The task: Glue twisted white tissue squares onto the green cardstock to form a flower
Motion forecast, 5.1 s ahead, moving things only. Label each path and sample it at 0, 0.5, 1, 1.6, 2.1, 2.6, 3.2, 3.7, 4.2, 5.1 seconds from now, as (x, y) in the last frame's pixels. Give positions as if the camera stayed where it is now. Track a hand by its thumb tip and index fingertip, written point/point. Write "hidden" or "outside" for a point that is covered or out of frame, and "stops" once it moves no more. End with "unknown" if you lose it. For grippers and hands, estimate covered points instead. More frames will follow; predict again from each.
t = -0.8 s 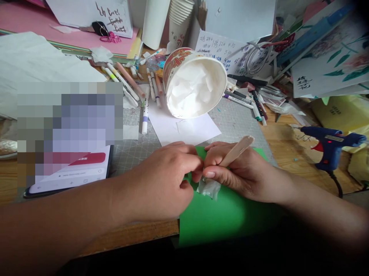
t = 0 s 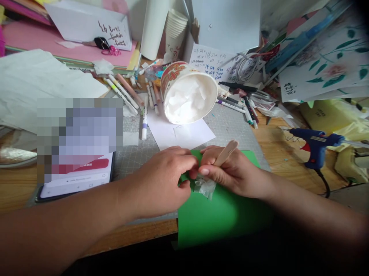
wooden craft stick: (220, 160) (285, 170) (290, 218) (256, 196) (257, 195) (262, 182) (269, 165) stops
blue hot glue gun: (314, 144) (314, 144) (314, 144) (314, 144) (314, 144) (314, 144) (314, 144) (312, 140) (357, 162) (269, 195)
left hand: (181, 177)/(193, 183) (188, 185)/(207, 176) (190, 192)/(214, 179) (221, 237)/(242, 229) (207, 205)/(213, 189) (197, 196)/(204, 185) (189, 192)/(212, 187) unknown
right hand: (199, 170)/(208, 181) (262, 171)/(250, 173) (260, 215)/(241, 201) (249, 192)/(234, 180) (248, 192)/(234, 179) (247, 174)/(230, 165) (298, 173)/(296, 177) (301, 145)/(303, 148) (312, 169)/(309, 166) (252, 197)/(263, 200)

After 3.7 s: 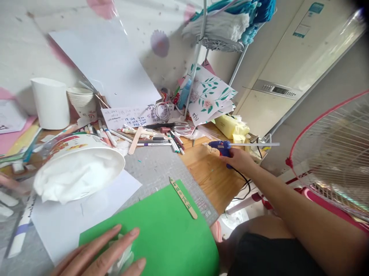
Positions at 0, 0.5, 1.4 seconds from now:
blue hot glue gun: (222, 149) (226, 168) (182, 237)
right hand: (220, 155)/(223, 155) (214, 182)/(216, 178) (181, 244)/(189, 242)

